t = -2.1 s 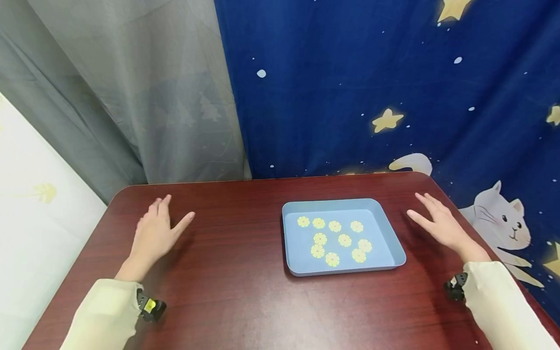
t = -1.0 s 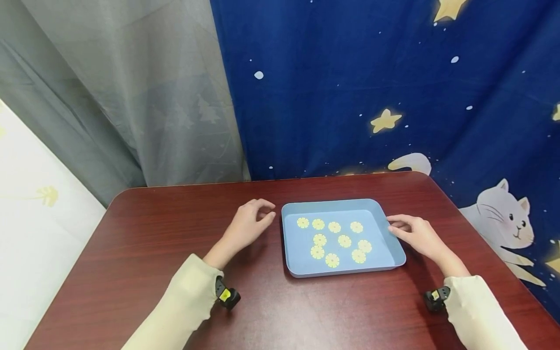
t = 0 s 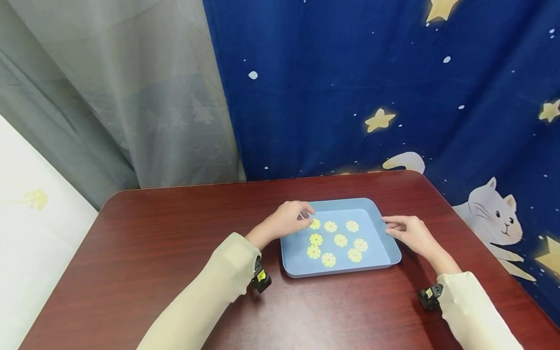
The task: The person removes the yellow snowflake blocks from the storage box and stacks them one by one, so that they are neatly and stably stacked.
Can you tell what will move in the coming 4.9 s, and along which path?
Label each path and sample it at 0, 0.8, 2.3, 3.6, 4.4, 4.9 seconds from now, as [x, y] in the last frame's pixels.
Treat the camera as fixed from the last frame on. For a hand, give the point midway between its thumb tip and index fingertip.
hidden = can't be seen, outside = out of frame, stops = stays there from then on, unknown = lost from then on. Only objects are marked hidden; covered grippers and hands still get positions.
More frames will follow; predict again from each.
yellow snowflake block: [328, 260] [328, 260] [331, 260] [330, 259] [325, 251] [314, 247]
left hand: [309, 218] [325, 242] [324, 259] [324, 253] [321, 244] [310, 238]

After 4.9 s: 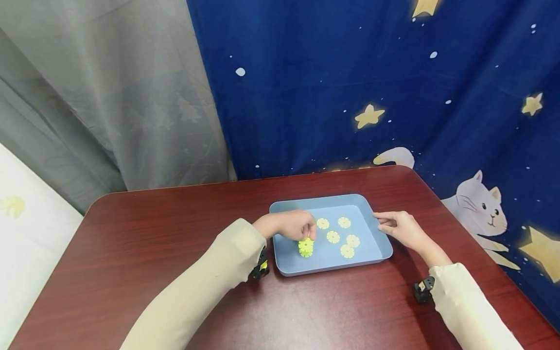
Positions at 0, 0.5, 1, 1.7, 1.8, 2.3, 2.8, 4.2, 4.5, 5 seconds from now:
yellow snowflake block: [306, 245] [295, 239] [290, 237] [279, 236] [277, 236] [268, 238] [257, 243] [248, 251] stops
left hand: [301, 236] [292, 231] [284, 229] [274, 229] [272, 229] [262, 231] [251, 236] [241, 245] stops

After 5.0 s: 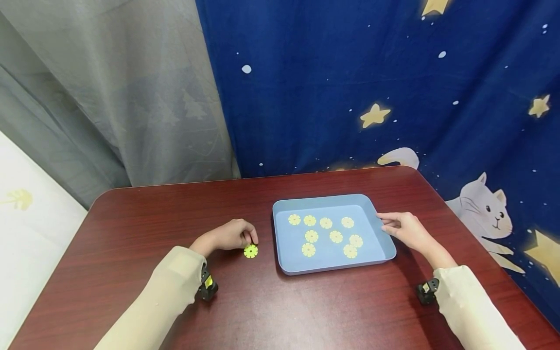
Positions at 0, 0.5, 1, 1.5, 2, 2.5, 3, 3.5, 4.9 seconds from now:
left hand: [244, 243] [252, 240] [269, 236] [284, 238] [296, 240] [302, 242] [303, 249] stops

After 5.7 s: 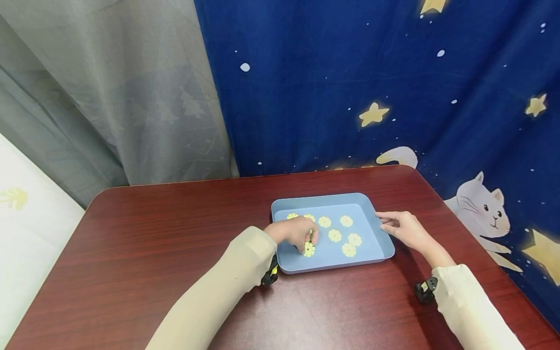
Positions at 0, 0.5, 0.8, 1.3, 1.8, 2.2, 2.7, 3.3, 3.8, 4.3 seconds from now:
yellow snowflake block: [309, 249] [306, 248] [302, 246] [295, 239] [282, 234] [269, 235] [257, 240] [251, 247] stops
left hand: [302, 250] [300, 244] [298, 240] [290, 232] [277, 226] [265, 227] [252, 233] [245, 240] stops

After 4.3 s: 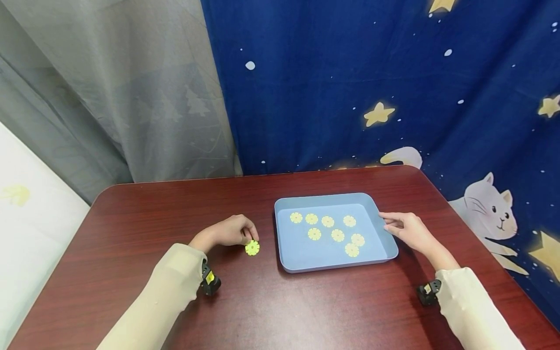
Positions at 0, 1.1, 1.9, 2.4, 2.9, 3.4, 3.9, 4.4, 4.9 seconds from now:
left hand: [245, 241] [258, 233] [291, 225] [307, 223] [310, 228] [309, 232] stops

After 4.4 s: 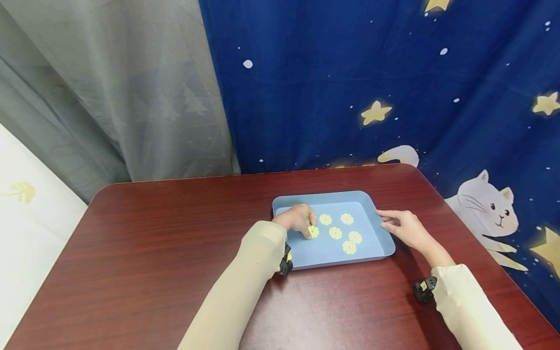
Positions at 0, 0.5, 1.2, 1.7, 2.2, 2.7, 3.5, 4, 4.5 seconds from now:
yellow snowflake block: [313, 231] [314, 233] [313, 232] [309, 231] [304, 228] [294, 224] [277, 229] [264, 233] [251, 238]
left hand: [307, 233] [309, 234] [306, 233] [304, 229] [298, 223] [288, 218] [271, 224] [257, 229] [243, 234]

